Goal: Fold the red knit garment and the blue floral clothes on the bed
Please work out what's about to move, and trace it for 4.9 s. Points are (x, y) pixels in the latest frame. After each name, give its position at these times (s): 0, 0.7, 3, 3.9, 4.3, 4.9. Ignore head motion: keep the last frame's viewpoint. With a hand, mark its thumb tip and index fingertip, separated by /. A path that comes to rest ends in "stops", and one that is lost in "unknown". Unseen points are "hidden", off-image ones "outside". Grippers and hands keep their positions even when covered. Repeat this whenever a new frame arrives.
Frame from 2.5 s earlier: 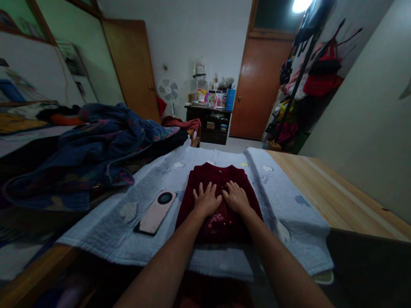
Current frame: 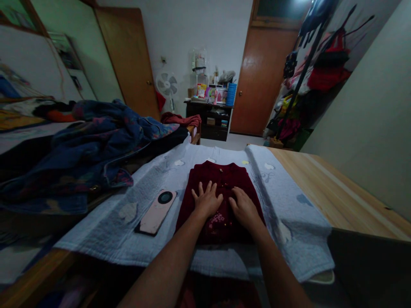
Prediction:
red knit garment: (221, 199) (221, 199) (221, 199) (273, 167) (305, 155) (300, 152)
left hand: (222, 195)/(216, 184) (214, 183)/(207, 173) (197, 187)/(203, 188) (248, 156)/(252, 155) (285, 146)/(284, 142) (284, 147)/(282, 141)
right hand: (231, 199)/(230, 194) (225, 199)/(224, 193) (244, 192)/(240, 192) (293, 162)/(287, 161) (324, 155)/(318, 153) (314, 151)/(316, 147)

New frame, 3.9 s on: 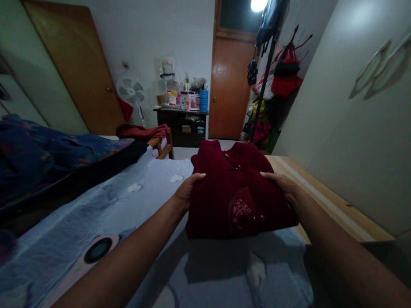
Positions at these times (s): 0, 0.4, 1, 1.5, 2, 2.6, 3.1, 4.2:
red knit garment: (236, 188) (272, 166) (269, 160) (268, 167) (268, 166) stops
left hand: (206, 177)/(214, 174) (251, 157)/(250, 151) (253, 155)/(251, 148) (254, 170)/(252, 170) unknown
right hand: (259, 176)/(254, 174) (289, 161)/(285, 160) (282, 155)/(283, 151) (287, 171)/(286, 174) (285, 168)/(289, 166) (268, 181)/(261, 166) (270, 179)/(263, 167) (254, 195)/(251, 186)

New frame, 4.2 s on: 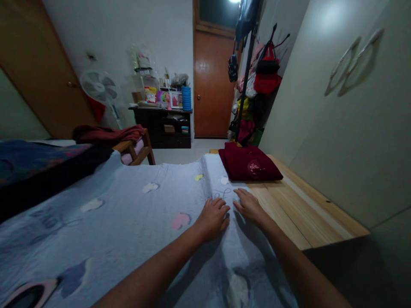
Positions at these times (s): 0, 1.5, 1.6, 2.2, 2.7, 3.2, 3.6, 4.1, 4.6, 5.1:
blue floral garment: (32, 159) (32, 159) (32, 159) outside outside (76, 217) (83, 218) (87, 216) (86, 219) (95, 223)
left hand: (228, 220)/(231, 211) (77, 256)/(82, 237) outside/(1, 234) outside (29, 236)/(42, 231) (115, 260)/(126, 234) (3, 278)/outside outside (63, 256)/(62, 256) outside/(126, 268)
right hand: (236, 201)/(233, 191) (169, 237)/(169, 227) (169, 237)/(169, 227) stops

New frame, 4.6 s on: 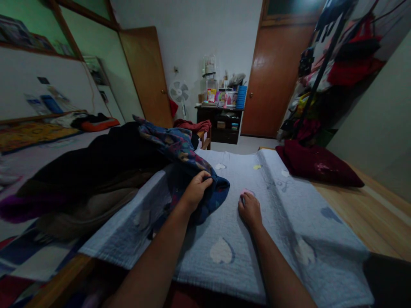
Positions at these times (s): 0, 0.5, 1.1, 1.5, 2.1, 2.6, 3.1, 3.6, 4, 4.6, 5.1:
blue floral garment: (189, 175) (192, 179) (196, 182) (200, 186) (217, 197) (224, 198) (230, 196) stops
left hand: (213, 180)/(210, 181) (221, 226)/(225, 204) (218, 212)/(226, 205) (231, 249)/(239, 224) (201, 199)/(192, 185) (214, 179)/(209, 166) (212, 181)/(217, 178) (203, 185)/(199, 181) (202, 185)/(198, 180) (204, 221)/(206, 210) (206, 212)/(207, 205)
right hand: (241, 201)/(240, 197) (243, 200)/(241, 197) (242, 196)/(238, 192) (238, 212)/(235, 200) (256, 206)/(262, 192) (233, 216)/(235, 194) (238, 210)/(235, 201) (241, 224)/(243, 207) (246, 214)/(244, 205) (259, 202)/(257, 203) (236, 256)/(234, 233)

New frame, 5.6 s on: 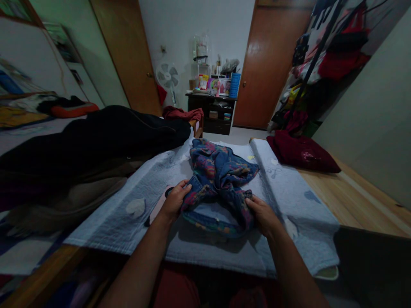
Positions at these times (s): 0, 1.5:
left hand: (195, 186)/(195, 184) (188, 227)/(192, 212)
right hand: (244, 200)/(237, 198) (254, 237)/(239, 222)

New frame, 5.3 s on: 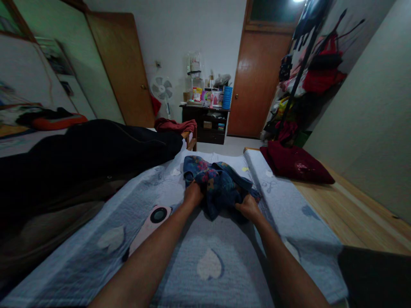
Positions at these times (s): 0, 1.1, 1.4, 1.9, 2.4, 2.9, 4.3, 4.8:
blue floral garment: (220, 187) (217, 211) (218, 210) (221, 207) (218, 193) (213, 192) (206, 187) (205, 190)
right hand: (237, 204)/(235, 196) (254, 197)/(248, 193) (249, 201)/(241, 189) (262, 184)/(259, 184) (246, 163)/(248, 158) (238, 197)/(241, 184) (242, 205)/(242, 206) (238, 217)/(238, 207)

